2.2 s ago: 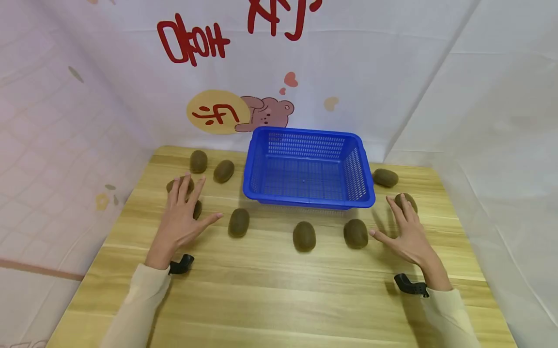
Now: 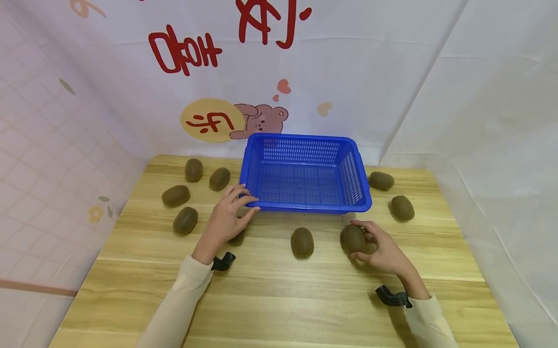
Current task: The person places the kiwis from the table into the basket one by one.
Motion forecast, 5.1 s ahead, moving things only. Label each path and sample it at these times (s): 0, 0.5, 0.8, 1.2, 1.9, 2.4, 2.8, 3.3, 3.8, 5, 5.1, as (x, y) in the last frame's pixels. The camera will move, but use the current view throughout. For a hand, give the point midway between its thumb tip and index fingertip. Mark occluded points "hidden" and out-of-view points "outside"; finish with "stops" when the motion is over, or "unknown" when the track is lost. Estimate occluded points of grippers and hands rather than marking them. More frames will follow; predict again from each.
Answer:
brown kiwi: (353, 239) (354, 238) (355, 235) (357, 219) (355, 193) (350, 183) (301, 182) stops
right hand: (354, 239) (352, 240) (355, 237) (356, 221) (354, 192) (348, 182) (348, 182) (361, 181) (382, 181) (401, 203) (401, 203)

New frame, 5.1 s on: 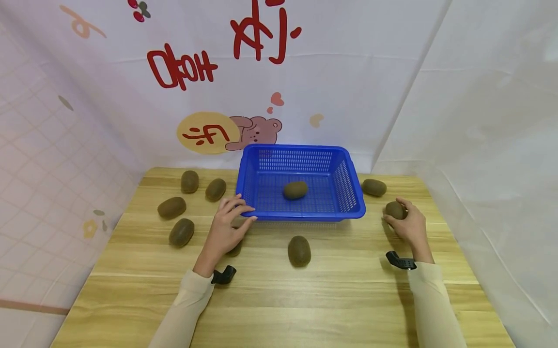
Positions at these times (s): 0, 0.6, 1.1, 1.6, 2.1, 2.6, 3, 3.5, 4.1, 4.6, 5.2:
brown kiwi: (395, 211) (395, 206) (391, 197) (384, 190) (371, 186) (355, 180) (346, 179) (321, 194) stops
right hand: (393, 208) (393, 202) (388, 193) (380, 187) (366, 181) (349, 176) (342, 174) (345, 173) (357, 169) (367, 167) (374, 169)

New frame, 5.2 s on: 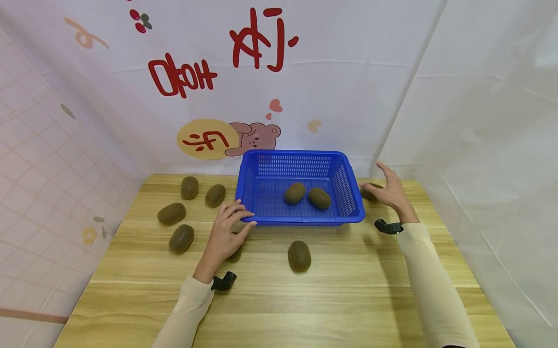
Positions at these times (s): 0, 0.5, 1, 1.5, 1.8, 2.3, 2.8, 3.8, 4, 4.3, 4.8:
brown kiwi: (372, 191) (372, 191) (372, 190) (374, 187) (375, 183) (373, 175) (366, 169) (345, 164) (342, 164) (319, 181) (319, 181)
right hand: (373, 173) (372, 182) (372, 188) (372, 186) (373, 181) (370, 173) (363, 167) (340, 162) stops

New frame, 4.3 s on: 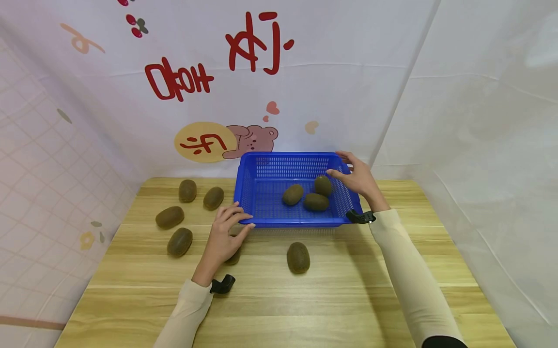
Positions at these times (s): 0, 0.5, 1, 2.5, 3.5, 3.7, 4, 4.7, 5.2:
right hand: (334, 162) (334, 165) (335, 173) (323, 208) (307, 247) (305, 251) (301, 252) (298, 256) (295, 259)

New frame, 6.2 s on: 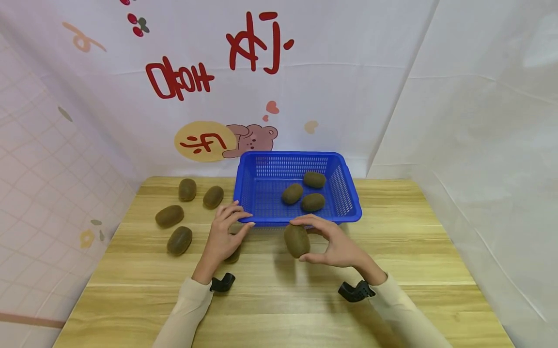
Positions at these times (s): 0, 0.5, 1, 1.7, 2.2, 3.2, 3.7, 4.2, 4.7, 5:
brown kiwi: (296, 241) (310, 215) (323, 198) (328, 208) stops
left hand: (252, 223) (252, 223) (252, 223) (253, 223) (253, 223) (252, 223) (253, 222) (247, 216) (237, 223) (240, 238)
right hand: (297, 243) (309, 217) (324, 198) (335, 192) (337, 197) (333, 223) stops

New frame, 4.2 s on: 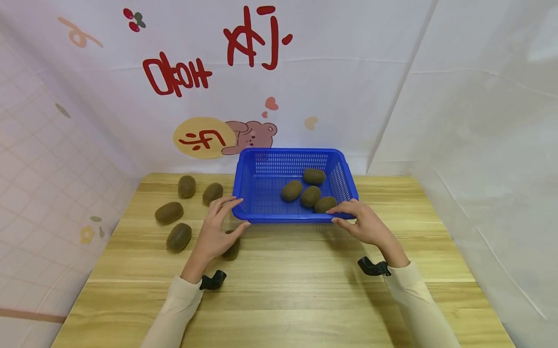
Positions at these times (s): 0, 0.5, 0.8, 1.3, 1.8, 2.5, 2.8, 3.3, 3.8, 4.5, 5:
brown kiwi: (230, 246) (230, 246) (230, 246) (229, 246) (226, 241) (218, 223) (219, 216) (225, 206) (234, 196) (245, 189) (286, 207)
left hand: (245, 213) (236, 220) (238, 235) (238, 246) (234, 240) (224, 220) (225, 213) (232, 203) (240, 193) (253, 186) (243, 182)

